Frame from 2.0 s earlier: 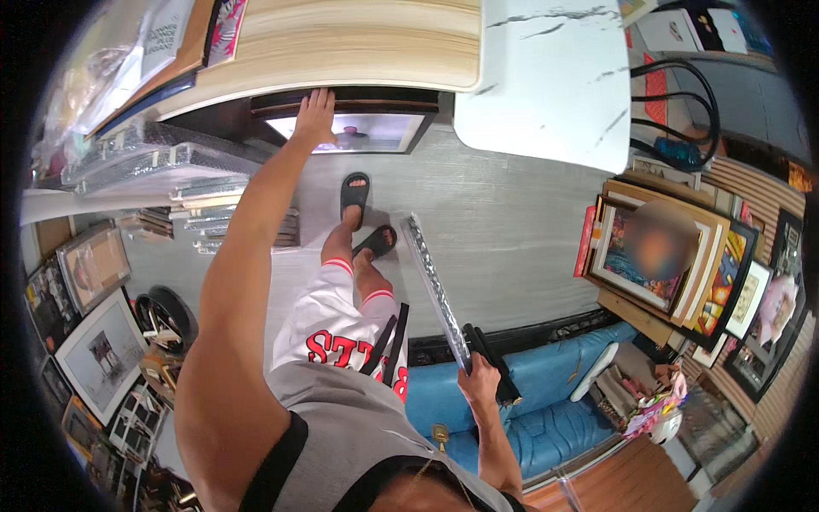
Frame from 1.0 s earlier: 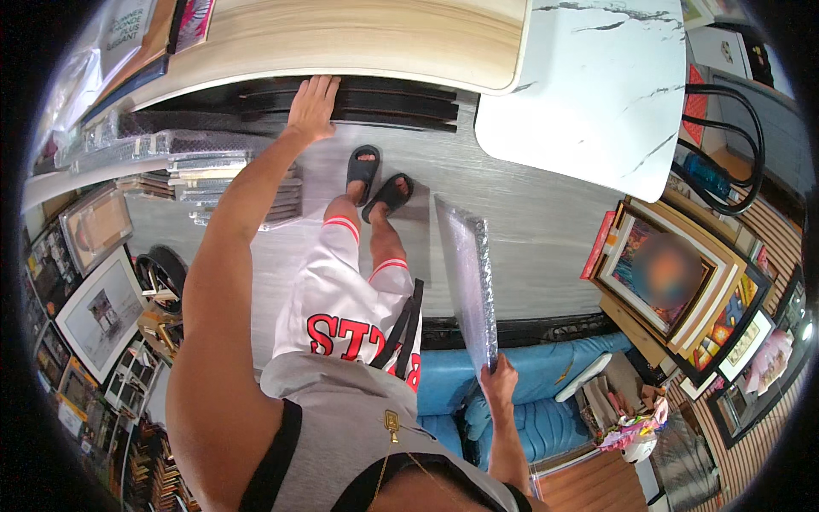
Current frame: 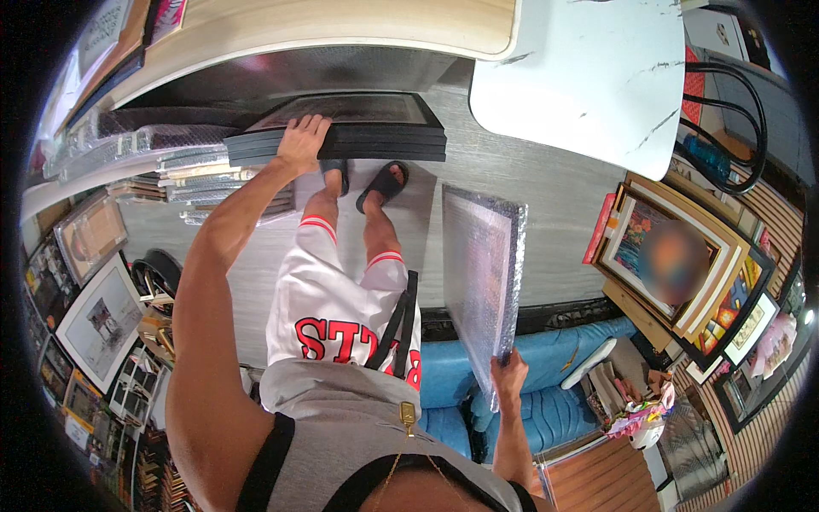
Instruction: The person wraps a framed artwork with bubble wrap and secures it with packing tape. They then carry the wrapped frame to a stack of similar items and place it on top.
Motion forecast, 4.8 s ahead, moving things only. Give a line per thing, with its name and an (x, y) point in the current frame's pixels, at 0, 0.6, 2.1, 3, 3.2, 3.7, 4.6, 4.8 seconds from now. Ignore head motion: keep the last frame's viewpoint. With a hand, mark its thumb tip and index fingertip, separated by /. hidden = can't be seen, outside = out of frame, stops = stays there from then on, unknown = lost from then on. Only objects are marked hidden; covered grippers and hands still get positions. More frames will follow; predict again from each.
bubble-wrapped framed artwork: (484, 278) (497, 250) (288, 119) (294, 75) (294, 73) (264, 69) stops
stack of black-framed pictures: (343, 131) (337, 152) (336, 174) (337, 173) (338, 170) (335, 129) (343, 105) (344, 102)
left hand: (311, 156)/(328, 120) (307, 182)/(319, 146) (330, 215)/(335, 183) (328, 219)/(339, 184) (328, 213)/(339, 177) (321, 142)/(338, 102) (324, 88)/(337, 52) (324, 89)/(336, 56)
right hand: (495, 359)/(505, 357) (522, 341)/(528, 343) (400, 130)/(397, 118) (395, 21)/outside (393, 27)/(401, 5) (395, 123)/(420, 109) (411, 118)/(435, 77) (420, 171)/(440, 134)

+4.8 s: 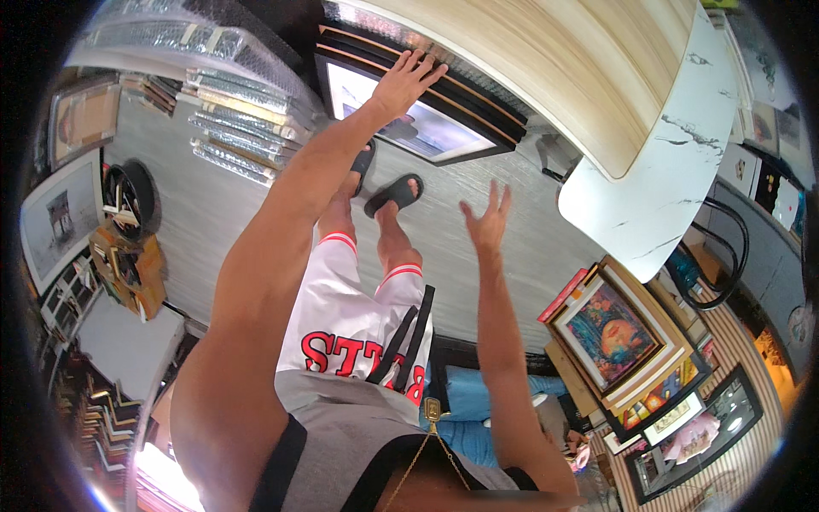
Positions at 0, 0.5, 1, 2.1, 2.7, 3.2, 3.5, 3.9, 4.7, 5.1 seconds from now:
large clear plastic bag: hidden hidden hidden hidden (214, 391) (214, 391) (214, 391) (214, 391) (207, 407) (206, 420)
left hand: (411, 88)/(443, 65) (344, 249)/(331, 238) (328, 319)/(327, 315) (291, 385)/(298, 388) (288, 381)/(311, 386) (251, 415)/(258, 411) (255, 418)/(261, 415) (254, 431)/(257, 428) (232, 428)/(226, 425) (217, 432)/(215, 431)
right hand: (462, 205)/(496, 181) (435, 260)/(441, 245) (427, 209)/(437, 193) (212, 255)/(219, 243) (161, 330)/(161, 320) (190, 377)/(190, 369) (191, 382)/(190, 375) (211, 421)/(212, 416) (218, 418)/(217, 419) (221, 434)/(220, 432)

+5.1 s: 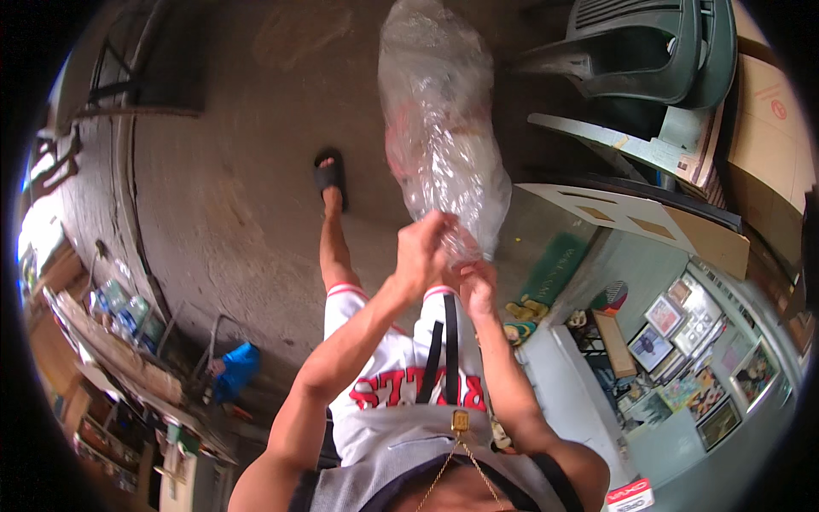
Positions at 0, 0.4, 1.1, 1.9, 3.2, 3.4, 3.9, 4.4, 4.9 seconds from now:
large clear plastic bag: (442, 128) (435, 196) (412, 237) (429, 261) (427, 282) (421, 280) (403, 255) (384, 249) (382, 256)
large folded bubble wrap bundle: hidden hidden (374, 161) (368, 185) (352, 213) (346, 209) (326, 181) (304, 193) (290, 207)
left hand: (452, 244)/(452, 229) (437, 380)/(454, 366) (413, 395)/(422, 384) (482, 470)/(467, 455) (331, 219)/(314, 209) (310, 210)/(312, 218) (368, 271)/(363, 276) (372, 289)/(360, 303) (368, 297)/(355, 312)
right hand: (463, 276)/(456, 259) (454, 149)/(475, 141) (424, 242)/(415, 241) (377, 186)/(396, 178) (351, 315)/(353, 294) (349, 330)/(347, 314) (385, 246)/(387, 243) (359, 285)/(367, 268) (322, 244)/(320, 219)

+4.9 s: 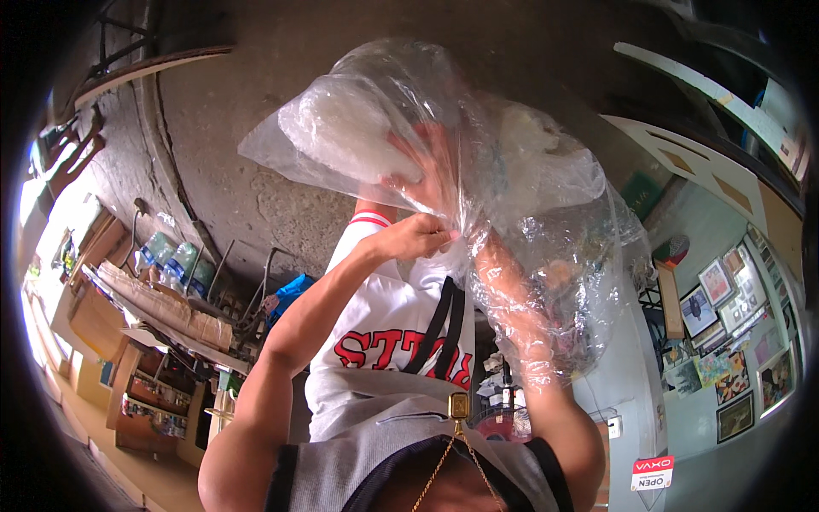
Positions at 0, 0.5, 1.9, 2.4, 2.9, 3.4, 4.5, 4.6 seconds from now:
large clear plastic bag: (473, 186) (499, 194) (507, 171) (636, 117) (625, 87) (525, 16) (552, 189) (552, 189)
large folded bubble wrap bundle: (358, 128) (428, 143) (511, 195) (665, 99) (731, 156) hidden (775, 399) (775, 383)
small folded bubble wrap piece: hidden hidden hidden hidden hidden hidden (648, 26) (630, 21)
left hand: (456, 234)/(438, 252) (385, 159)/(375, 183) (406, 83)/(371, 68) (494, 46)/(467, 31) (549, 153)/(534, 48) (516, 1)/outside outside outside
right hand: (398, 171)/(397, 141) (460, 190)/(472, 179) (547, 303)/(544, 270) (686, 152)/(702, 139) (741, 181)/(756, 148) unknown

